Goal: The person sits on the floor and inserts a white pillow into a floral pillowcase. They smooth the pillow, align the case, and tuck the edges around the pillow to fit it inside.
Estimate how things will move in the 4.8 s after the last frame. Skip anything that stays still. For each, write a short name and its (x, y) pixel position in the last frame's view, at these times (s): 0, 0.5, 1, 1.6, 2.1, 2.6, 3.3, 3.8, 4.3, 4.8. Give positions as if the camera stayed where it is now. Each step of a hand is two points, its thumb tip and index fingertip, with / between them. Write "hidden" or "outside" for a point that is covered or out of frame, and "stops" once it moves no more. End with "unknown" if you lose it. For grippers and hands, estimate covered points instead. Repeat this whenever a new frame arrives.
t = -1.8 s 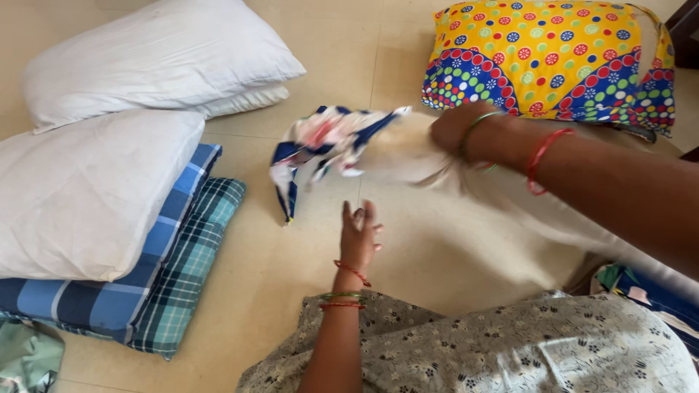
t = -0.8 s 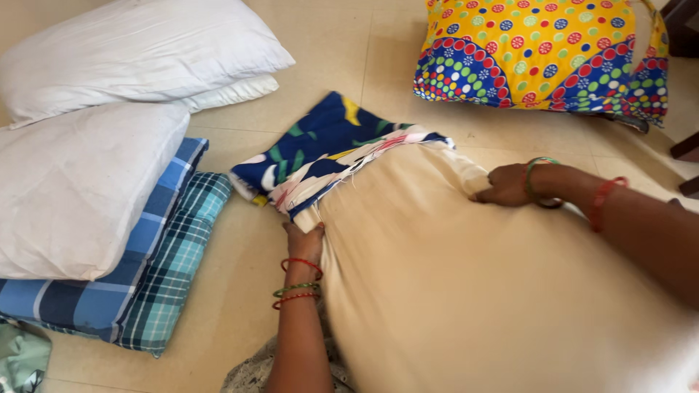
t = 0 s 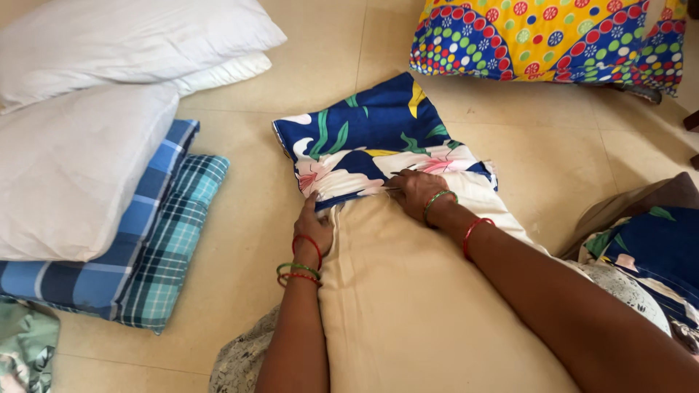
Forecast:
cream-white pillow: (421, 300) (433, 299) (424, 311) (432, 315) (434, 324) (436, 323) (433, 320) (433, 309) (440, 290) (443, 295)
blue floral pillowcase: (371, 142) (374, 133) (375, 145) (370, 151) (370, 154) (371, 154) (368, 159) (374, 148) (379, 130) (368, 139)
left hand: (322, 216)/(312, 191) (352, 206)/(347, 203) (339, 207)/(337, 210) (328, 200)/(320, 206) (347, 222)/(338, 227) (347, 228)/(348, 227) (340, 218)/(335, 225) (330, 210)/(328, 211) (356, 201)/(352, 188) (361, 191)/(357, 202)
right hand: (392, 196)/(388, 185) (365, 196)/(348, 179) (379, 207)/(368, 199) (374, 222)/(367, 224) (370, 213)/(369, 211) (365, 209)/(358, 195) (389, 195)/(385, 179) (376, 213)/(374, 195) (370, 206)/(364, 172) (367, 205)/(372, 180)

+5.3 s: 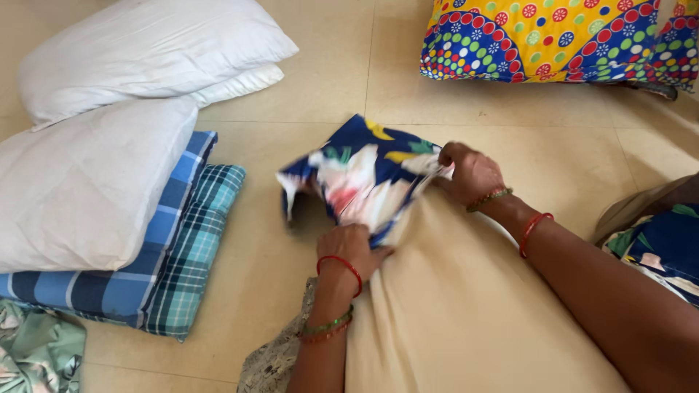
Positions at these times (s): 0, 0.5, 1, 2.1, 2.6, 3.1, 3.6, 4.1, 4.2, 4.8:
cream-white pillow: (464, 300) (464, 320) (464, 328) (486, 297) (488, 299) (489, 299) (488, 300) (485, 302) (486, 302) (482, 305)
blue floral pillowcase: (360, 175) (366, 187) (380, 180) (385, 181) (392, 179) (392, 179) (386, 180) (389, 188) (388, 187) (396, 185)
left hand: (392, 253)/(368, 244) (367, 264)/(350, 259) (387, 227)/(378, 222) (456, 187)/(465, 180) (472, 199)/(474, 176) (482, 209)/(472, 193) (473, 213)/(460, 199) (456, 209)/(453, 206) (461, 210)/(455, 204) (453, 217)/(442, 216)
right hand: (444, 181)/(446, 162) (458, 195)/(498, 174) (470, 209)/(480, 187) (483, 180)/(476, 155) (507, 204)/(497, 203) (493, 206)/(489, 210) (480, 188)/(476, 188) (474, 201)/(469, 184) (473, 205)/(464, 187) (472, 200)/(468, 195)

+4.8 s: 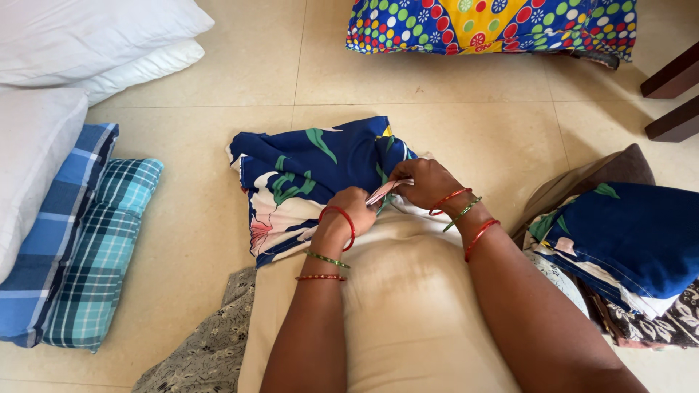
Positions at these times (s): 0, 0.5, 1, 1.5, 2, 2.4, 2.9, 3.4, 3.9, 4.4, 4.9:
cream-white pillow: (404, 300) (404, 296) (399, 300) (392, 270) (541, 152) (540, 91) (590, 180) (641, 271) (600, 262) (609, 267) (647, 267)
blue floral pillowcase: (317, 175) (321, 171) (327, 177) (303, 132) outside outside (258, 215) (290, 270) (297, 242) (311, 227) (268, 264)
left hand: (379, 208)/(370, 206) (382, 195)/(364, 199) (384, 231)/(326, 183) (344, 204)/(267, 174) (305, 194)/(97, 102) (177, 111)/outside (270, 274)/(215, 237) (300, 304)/(264, 228) (268, 261)/(228, 207) (252, 233)/(250, 189) (412, 224)/(388, 227)
right hand: (396, 189)/(395, 184) (400, 189)/(409, 184) (398, 187)/(422, 198) (393, 118)/(404, 87) unknown

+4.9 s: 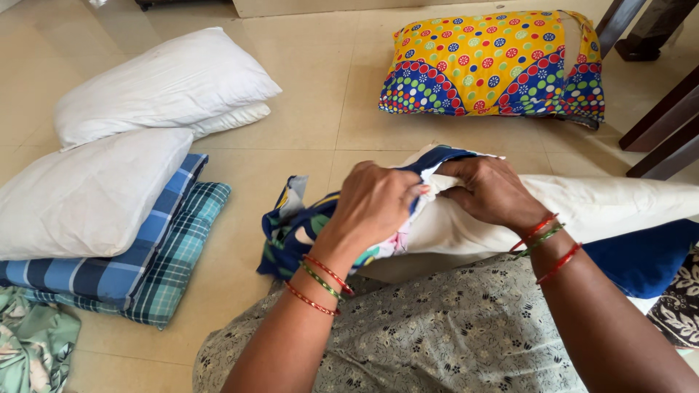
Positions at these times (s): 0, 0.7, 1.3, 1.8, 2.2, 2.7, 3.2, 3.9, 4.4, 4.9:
cream-white pillow: (552, 207) (518, 198) (513, 199) (509, 189) (500, 172) (474, 155) (440, 168) stops
blue floral pillowcase: (339, 218) (323, 220) (350, 217) (360, 204) (356, 201) (333, 187) (326, 190) (332, 191) (331, 192) (338, 195)
left hand: (425, 183)/(412, 191) (405, 147)/(385, 147) (378, 201)/(347, 161) (351, 196)/(335, 168) (344, 187)/(323, 157) (356, 206)/(338, 167) (366, 253)/(361, 220) (359, 236)/(358, 210) (358, 228)/(358, 208) (350, 221)/(354, 198)
right hand: (442, 195)/(434, 173) (407, 175)/(417, 160) (406, 168)/(420, 169) (402, 198)/(426, 199) (415, 208)/(421, 205) (401, 206)/(400, 189) (382, 231)/(398, 213) (410, 220)/(402, 217) (397, 239)/(404, 232) (413, 213)/(420, 211)

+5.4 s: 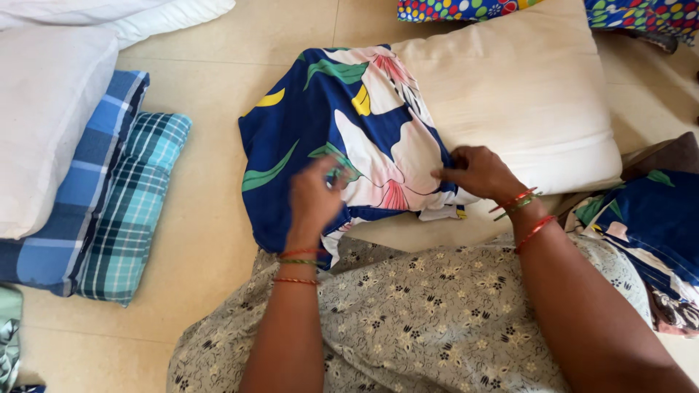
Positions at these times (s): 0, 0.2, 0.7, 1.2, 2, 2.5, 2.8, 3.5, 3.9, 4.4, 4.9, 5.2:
cream-white pillow: (497, 109) (505, 108) (497, 111) (494, 120) (481, 118) (483, 112) (485, 124) (476, 138) (486, 131) (491, 132) (484, 129) (482, 124)
blue floral pillowcase: (339, 147) (342, 148) (329, 143) (317, 151) (307, 126) (311, 121) (311, 123) (305, 124) (310, 136) (315, 131) (310, 125) (312, 118)
left hand: (345, 185)/(337, 163) (295, 199)/(260, 193) (237, 161)/(183, 153) (350, 223)/(340, 206) (305, 203)/(306, 200) (340, 176)/(350, 200) (344, 184)/(353, 192) (343, 186)/(332, 192) (372, 187)/(372, 186) (368, 190)/(367, 190) (394, 196)/(358, 172) (387, 189)/(355, 166)
right hand: (435, 179)/(449, 170) (431, 168)/(446, 161) (437, 154)/(444, 155) (393, 208)/(401, 150) (391, 206)/(382, 185) (448, 178)/(432, 126) (445, 176)/(437, 158) (405, 203)/(408, 173) (387, 144)/(367, 125) (431, 139)/(428, 139) (457, 228)/(430, 148) (450, 209)/(429, 156)

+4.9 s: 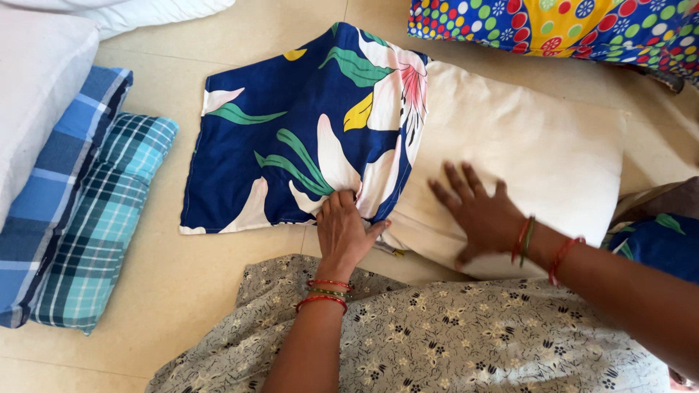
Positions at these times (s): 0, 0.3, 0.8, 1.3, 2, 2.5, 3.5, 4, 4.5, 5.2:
cream-white pillow: (491, 164) (488, 157) (495, 168) (466, 238) (436, 284) (428, 281) (439, 295) (436, 297) (428, 292) (437, 301)
blue floral pillowcase: (306, 142) (308, 135) (302, 100) (309, 114) (349, 120) (334, 125) (342, 138) (364, 137) (393, 121) (389, 130)
left hand: (391, 226)/(354, 196) (383, 217)/(351, 190) (369, 168)/(330, 143) (340, 207)/(288, 171) (331, 211)/(299, 174) (360, 218)/(350, 216) (354, 207)/(350, 212) (323, 184)/(306, 179) (329, 181)/(327, 160) (331, 191)/(330, 198)
right hand: (455, 266)/(432, 177) (447, 242)/(430, 184) (458, 149)/(425, 112) (346, 235)/(337, 214) (503, 250)/(511, 228) (389, 190)/(374, 173) (430, 162)/(424, 153) (466, 173)/(463, 177) (347, 184)/(346, 157) (359, 176)/(359, 166)

